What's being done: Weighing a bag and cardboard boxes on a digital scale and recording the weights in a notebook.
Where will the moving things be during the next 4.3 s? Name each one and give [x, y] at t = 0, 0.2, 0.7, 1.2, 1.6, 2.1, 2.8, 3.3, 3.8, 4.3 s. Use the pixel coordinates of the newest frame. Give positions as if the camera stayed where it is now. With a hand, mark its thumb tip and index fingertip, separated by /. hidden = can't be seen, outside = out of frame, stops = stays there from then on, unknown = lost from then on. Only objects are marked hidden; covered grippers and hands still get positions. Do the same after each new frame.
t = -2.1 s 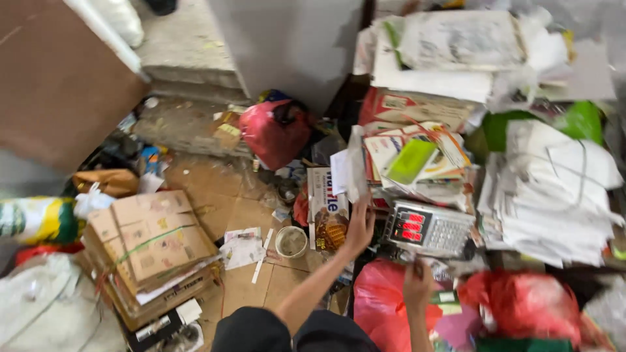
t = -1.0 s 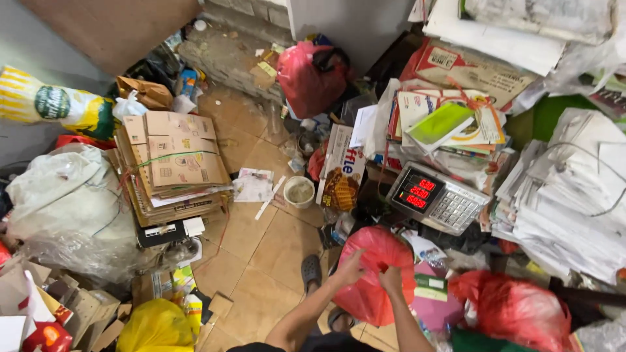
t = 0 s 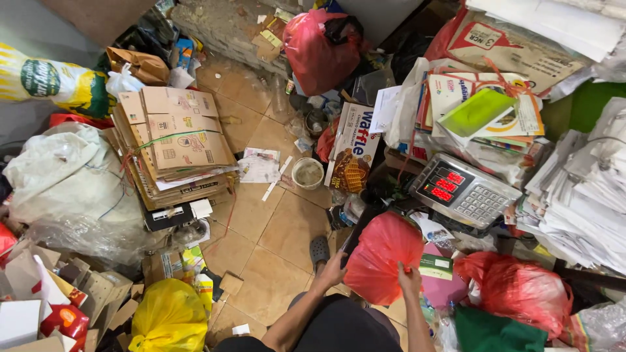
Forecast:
red plastic bag: [383, 256] [386, 255] [374, 278] [321, 284] [245, 274] [235, 262] [299, 207] [301, 200] [307, 203] [307, 203]
left hand: [348, 266]/[347, 251] [360, 275]/[358, 257] [368, 318]/[365, 290] [311, 324]/[307, 314] [241, 306]/[242, 303] [221, 285]/[226, 281] [290, 227]/[292, 231] [292, 222]/[294, 219] [270, 231]/[268, 221] [234, 232]/[231, 221]
right hand: [398, 261]/[402, 271] [391, 267]/[394, 277] [379, 284]/[383, 291] [315, 300]/[321, 304] [245, 290]/[254, 289] [227, 261]/[234, 265] [283, 209]/[287, 209] [290, 200]/[294, 199] [278, 227]/[285, 220] [245, 237]/[254, 222]

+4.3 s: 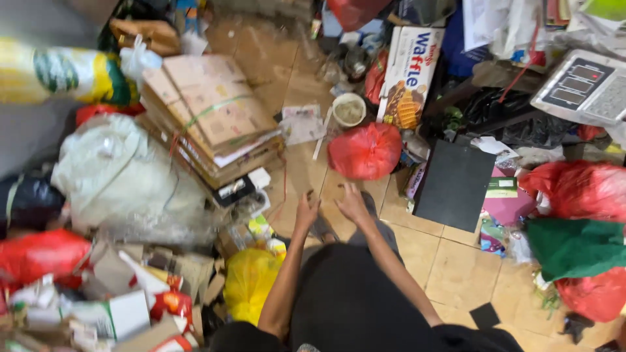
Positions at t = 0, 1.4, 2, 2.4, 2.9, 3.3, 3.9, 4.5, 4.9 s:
tied bundle of flattened cardboard boxes: [210, 117] [210, 117] [210, 117] [196, 128] [204, 132] [206, 136] [205, 143] [211, 139] [189, 140]
left hand: [320, 199]/[312, 189] [248, 236]/[235, 238] [203, 230]/[193, 231] [182, 170]/[176, 173] [199, 161]/[190, 161] [188, 163]/[177, 161] [192, 162]/[179, 151] [205, 181]/[204, 171] [186, 178]/[187, 175]
right hand: [335, 202]/[340, 186] [248, 222]/[232, 213] [209, 210]/[198, 198] [181, 160]/[169, 148] [176, 149]/[162, 133] [178, 148]/[174, 142] [190, 156]/[191, 152] [209, 175]/[210, 170] [202, 176]/[206, 174]

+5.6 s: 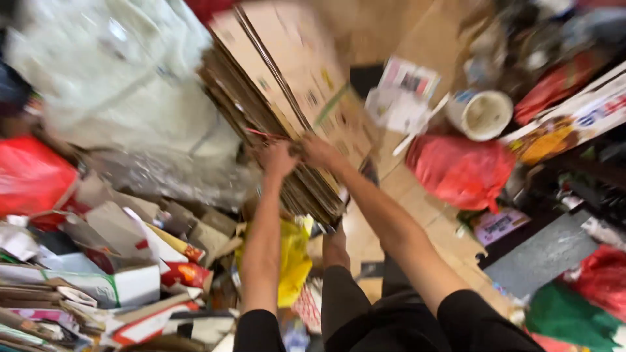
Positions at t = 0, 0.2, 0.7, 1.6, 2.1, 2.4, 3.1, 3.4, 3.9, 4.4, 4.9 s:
tied bundle of flattened cardboard boxes: [291, 112] [298, 98] [293, 110] [277, 150] [251, 213] [341, 277] [496, 344] outside outside outside [562, 327]
left hand: [301, 156]/[292, 148] [298, 135]/[280, 127] [292, 140]/[273, 128] [304, 202]/[296, 204] [270, 262]/[261, 272] [301, 301]/[296, 287] outside/[413, 334] [488, 342]/[484, 337] [546, 332]/[545, 326] [573, 325]/[565, 322] [555, 306]/[554, 297]
right hand: [301, 156]/[295, 147] [320, 113]/[309, 99] [328, 98]/[327, 93] [315, 192]/[313, 188] [322, 232]/[323, 232] [378, 292]/[377, 287] outside outside outside outside [529, 310]/[519, 309]

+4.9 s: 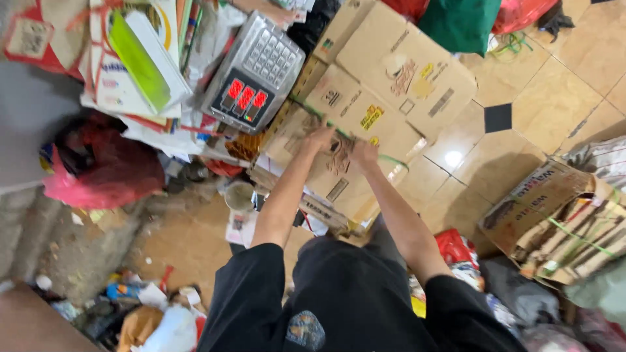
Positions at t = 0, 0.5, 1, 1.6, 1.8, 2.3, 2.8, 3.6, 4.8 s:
tied bundle of flattened cardboard boxes: [364, 117] [373, 69] [363, 67] [367, 74] [369, 75] [368, 74] [377, 75] [359, 54] [359, 54]
left hand: [324, 148]/[334, 127] [343, 120]/[347, 94] [395, 139]/[364, 130] [385, 145]/[358, 134] [375, 146]/[353, 134] [371, 144]/[356, 135] [379, 114]/[358, 111] [312, 54]/[286, 28] [299, 49]/[273, 21]
right hand: [347, 149]/[356, 147] [362, 123]/[361, 97] [365, 116]/[359, 97] [365, 116]/[361, 103] [365, 117]/[360, 105] [382, 110]/[380, 96] [395, 93]/[384, 78] outside outside

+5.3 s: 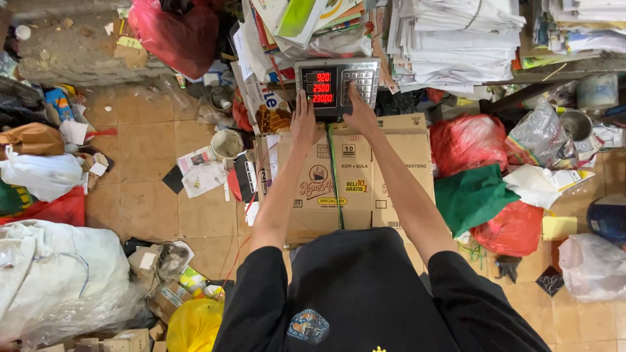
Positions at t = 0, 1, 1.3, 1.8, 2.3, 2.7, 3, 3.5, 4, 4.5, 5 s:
left hand: [317, 120]/[310, 94] [321, 130]/[309, 94] [324, 129]/[310, 92] [325, 130]/[309, 93] [319, 128]/[310, 92] [322, 128]/[309, 92] [315, 126]/[308, 93] [315, 127]/[309, 93] [311, 124]/[308, 93] [320, 127]/[307, 92] [319, 127]/[307, 92]
right hand: [346, 113]/[353, 76] [350, 120]/[354, 88] [362, 102]/[378, 68] [357, 112]/[360, 80] [345, 128]/[345, 96] [348, 124]/[352, 94] [350, 122]/[359, 92] [350, 122]/[361, 89] [354, 114]/[360, 85] [342, 123]/[351, 93] [342, 124]/[354, 91]

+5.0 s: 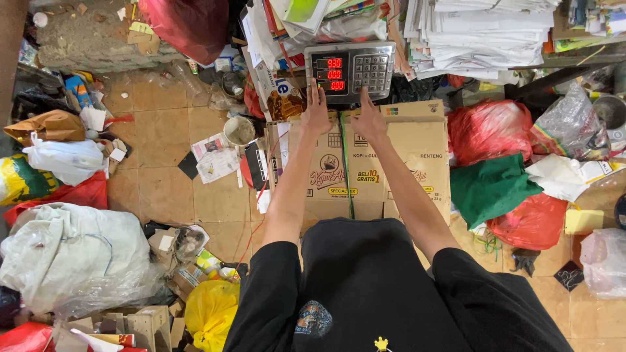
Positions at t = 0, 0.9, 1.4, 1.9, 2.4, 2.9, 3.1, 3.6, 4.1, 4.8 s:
right hand: [354, 117]/[367, 83] [356, 112]/[364, 79] [352, 119]/[363, 86] [359, 105]/[371, 72] [354, 105]/[362, 68] [361, 117]/[368, 81] [358, 107]/[370, 75] [356, 112]/[363, 82] [358, 112]/[365, 76] [354, 115]/[361, 83]

